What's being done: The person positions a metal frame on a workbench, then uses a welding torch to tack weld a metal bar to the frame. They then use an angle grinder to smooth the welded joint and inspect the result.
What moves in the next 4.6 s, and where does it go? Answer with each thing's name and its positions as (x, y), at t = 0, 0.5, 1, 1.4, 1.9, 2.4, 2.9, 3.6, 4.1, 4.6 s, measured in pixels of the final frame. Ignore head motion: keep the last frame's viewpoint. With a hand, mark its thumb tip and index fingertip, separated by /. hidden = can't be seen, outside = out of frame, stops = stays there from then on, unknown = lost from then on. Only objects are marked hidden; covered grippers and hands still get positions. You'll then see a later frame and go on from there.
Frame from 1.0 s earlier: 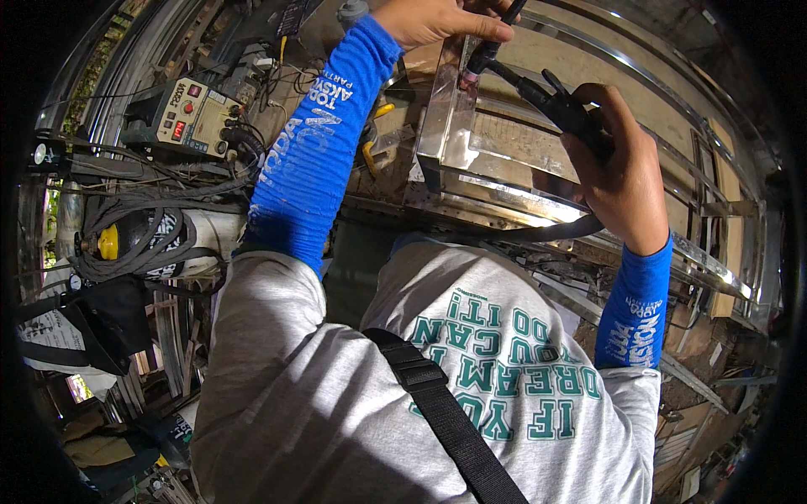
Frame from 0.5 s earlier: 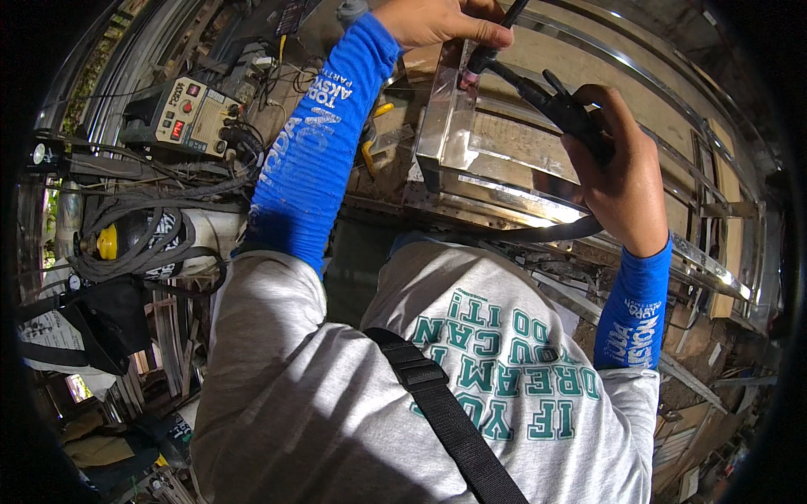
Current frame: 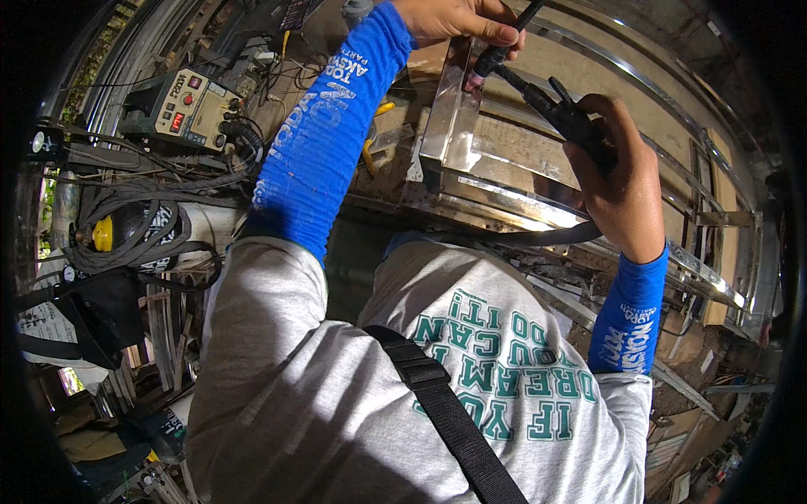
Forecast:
black TIG welding torch: (559, 113) (557, 107) (553, 112) (560, 115) (645, 163) (626, 189) (633, 201) (645, 208) (648, 214) (650, 213)
left hand: (515, 42)/(516, 46) (524, 24)/(539, 32) (542, 54)/(536, 57) (543, 42)/(543, 46) (541, 52)/(539, 35) (507, 107)/(530, 75) (486, 122)/(513, 107) (485, 134)/(515, 115) (487, 146)/(517, 120) (485, 146)/(518, 121)
right hand: (575, 148)/(584, 111) (577, 137)/(588, 118) (577, 144)/(589, 118) (585, 153)/(597, 121) (647, 184)/(667, 167) (648, 182)/(652, 182) (660, 196)/(663, 196) (680, 204)/(679, 202) (684, 212)/(684, 209) (687, 219)/(688, 213)

